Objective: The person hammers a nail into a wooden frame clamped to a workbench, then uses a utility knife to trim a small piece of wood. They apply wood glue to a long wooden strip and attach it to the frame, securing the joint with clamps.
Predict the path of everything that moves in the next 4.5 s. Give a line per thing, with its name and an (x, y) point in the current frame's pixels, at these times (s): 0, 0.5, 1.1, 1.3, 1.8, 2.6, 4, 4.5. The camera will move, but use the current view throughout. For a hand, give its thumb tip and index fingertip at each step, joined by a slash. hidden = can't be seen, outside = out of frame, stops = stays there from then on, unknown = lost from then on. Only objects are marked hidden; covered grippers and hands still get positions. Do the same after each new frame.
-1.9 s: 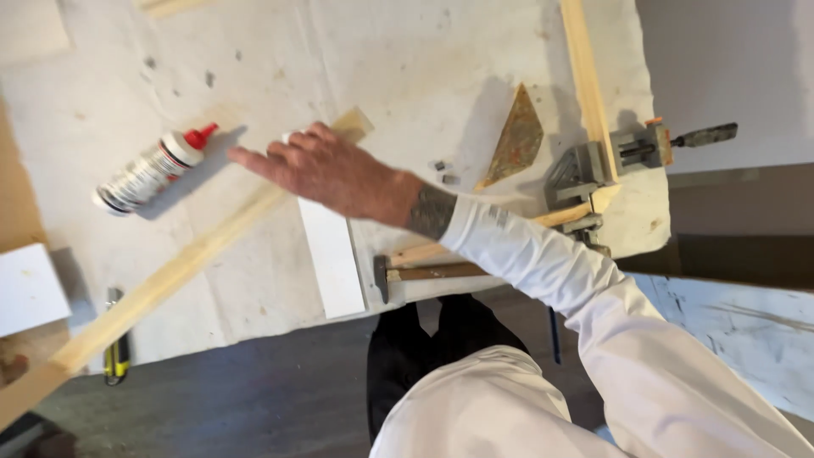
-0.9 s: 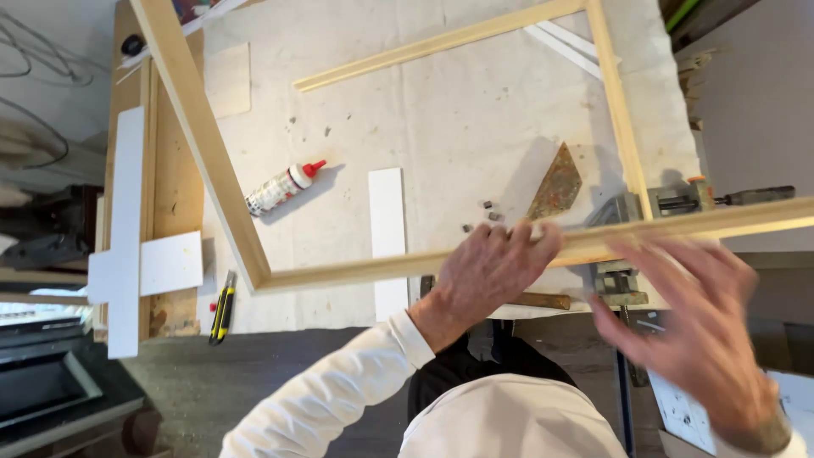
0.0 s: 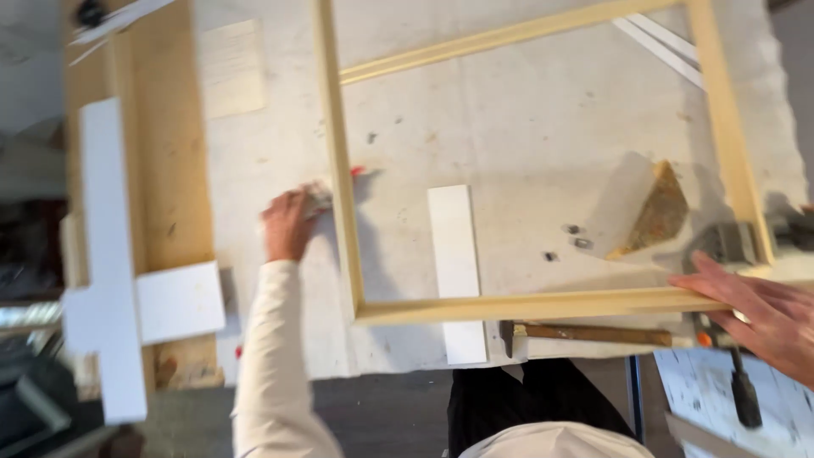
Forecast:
L-shaped wooden frame half: (534, 305) (513, 312) (483, 309) (484, 306) (465, 304) (564, 285) stops
white glue bottle with red cap: (315, 197) (258, 203) stops
left hand: (313, 211)/(301, 186) (289, 217)/(310, 211) (340, 247)/(338, 234) (337, 243)/(336, 234) (335, 242)/(334, 240) (608, 341)/(576, 297) outside/(763, 353) (651, 448)/(599, 348)
right hand: (718, 308)/(689, 253) (628, 300)/(586, 267) (578, 302)/(557, 260) (559, 311)/(553, 256) (629, 370)/(618, 350) (720, 404)/(676, 385) outside outside/(724, 447)

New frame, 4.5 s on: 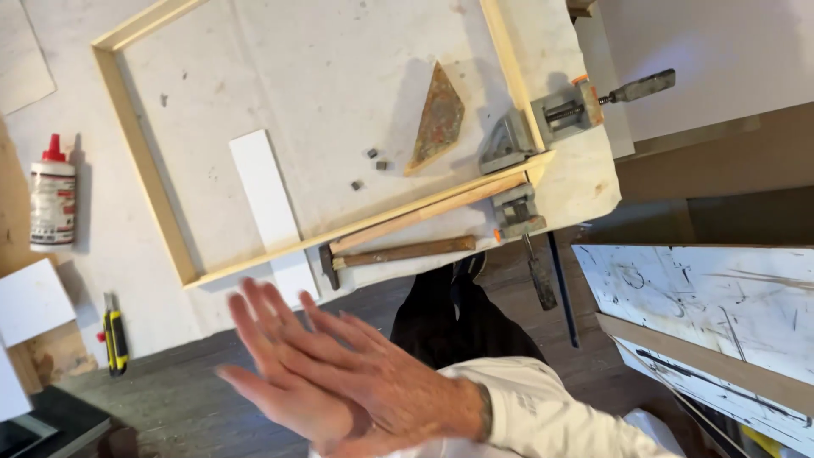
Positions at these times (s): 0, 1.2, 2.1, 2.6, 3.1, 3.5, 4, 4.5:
L-shaped wooden frame half: (350, 230) (350, 230) (378, 220) (370, 215) (376, 205) (366, 203) (367, 205) (381, 190)
rusty triangular plate: (438, 120) (501, 131) (497, 138) (497, 138) (497, 138) (497, 138) (497, 138) (497, 131)
short wooden strip: (429, 211) (429, 211) (440, 218) (434, 217) (461, 207) stops
gray corner clamp with two screw handles: (521, 150) (521, 150) (521, 150) (525, 164) (523, 161) (520, 160) (521, 164) (518, 167)
left hand: (202, 364)/(208, 281) (493, 136)/(485, 121) (397, 224)/(405, 195) (410, 217)/(423, 205) (445, 209)/(460, 201) (430, 184)/(432, 177) (420, 192)/(429, 194) (484, 196)/(521, 168)
right hand: (340, 457)/(291, 349) (600, 262)/(585, 248) (552, 268)/(565, 241) (533, 287)/(553, 256) (532, 288)/(548, 253) (527, 294)/(543, 256) (528, 293)/(542, 257) (523, 297)/(539, 272)

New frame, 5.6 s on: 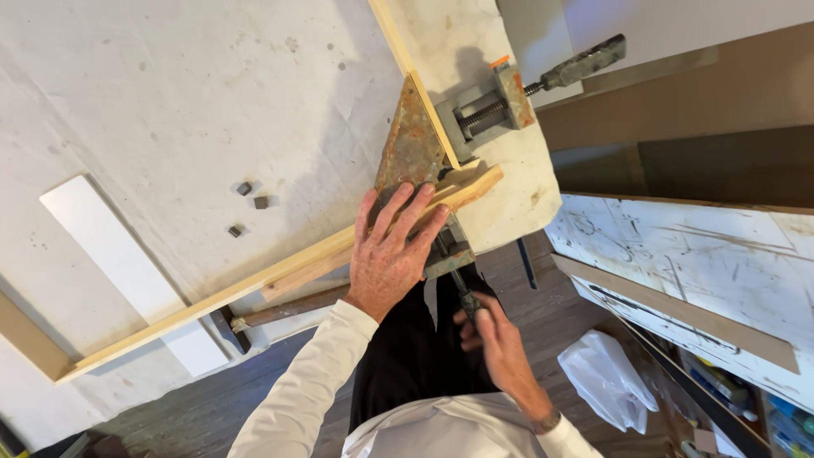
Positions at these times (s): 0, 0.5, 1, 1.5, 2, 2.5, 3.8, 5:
L-shaped wooden frame half: (261, 280) (214, 311) (218, 279) (230, 260) (241, 255) (233, 259) (224, 278) (237, 302)
L-shaped wooden frame half: (385, 23) (385, 23) outside outside outside stops
rusty triangular plate: (411, 146) (416, 160) (414, 130) (419, 127) (417, 130) (411, 126) (422, 125) (419, 119)
short wooden strip: (382, 238) (356, 258) (355, 249) (365, 239) (359, 242) (354, 241) (359, 248) (443, 216)
gray corner clamp with two screw handles: (452, 165) (467, 171) (465, 151) (465, 151) (477, 167) (475, 157) (485, 153) (466, 154)
left hand: (427, 226)/(445, 211) (439, 233)/(449, 210) (454, 211)/(453, 154) (461, 208)/(458, 153) (457, 207)/(453, 156) (459, 204)/(450, 153) (461, 207)/(454, 155) (464, 217)/(455, 168)
right hand: (477, 314)/(461, 312) (452, 328)/(468, 313) outside outside (603, 57)/(594, 65) (598, 59)/(587, 72) (566, 105)/(591, 92) (457, 303)/(481, 324)

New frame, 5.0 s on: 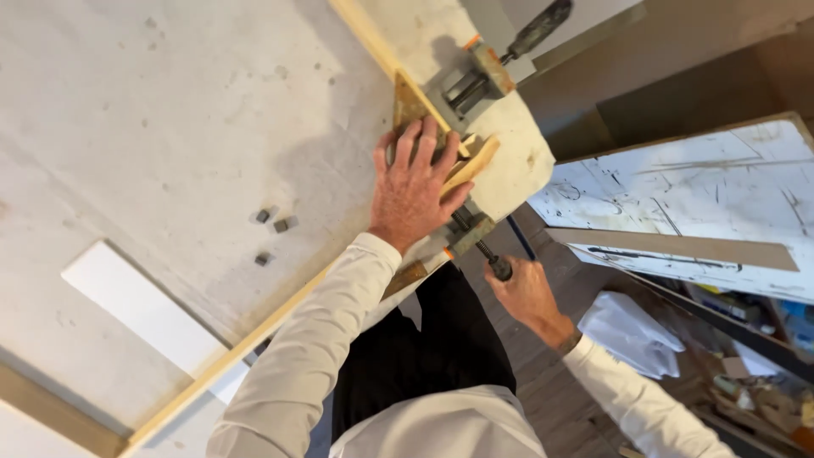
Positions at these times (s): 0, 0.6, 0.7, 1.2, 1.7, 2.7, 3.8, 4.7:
L-shaped wooden frame half: (286, 309) (267, 326) (252, 341) (368, 241) (345, 270) (343, 271) (353, 255) (377, 263)
rusty triangular plate: (408, 108) (405, 114) (406, 115) (414, 151) (414, 151) (414, 151) (414, 151) (404, 110)
short wooden strip: (452, 187) (452, 186) (454, 184) (408, 225) (398, 239) (395, 240) (392, 242) (404, 238)
left hand: (471, 183)/(453, 140) (466, 187)/(450, 142) (468, 185)/(451, 139) (396, 218)/(379, 187) (369, 250)/(376, 231) (371, 245)/(374, 229) (374, 240)/(385, 223) (437, 198)/(469, 152)
right hand: (479, 273)/(506, 288) (494, 300)/(520, 273) (475, 291)/(526, 238) (428, 228)/(481, 161) (438, 219)/(460, 186) (439, 220)/(459, 181) (443, 220)/(458, 174) (437, 225)/(456, 183)

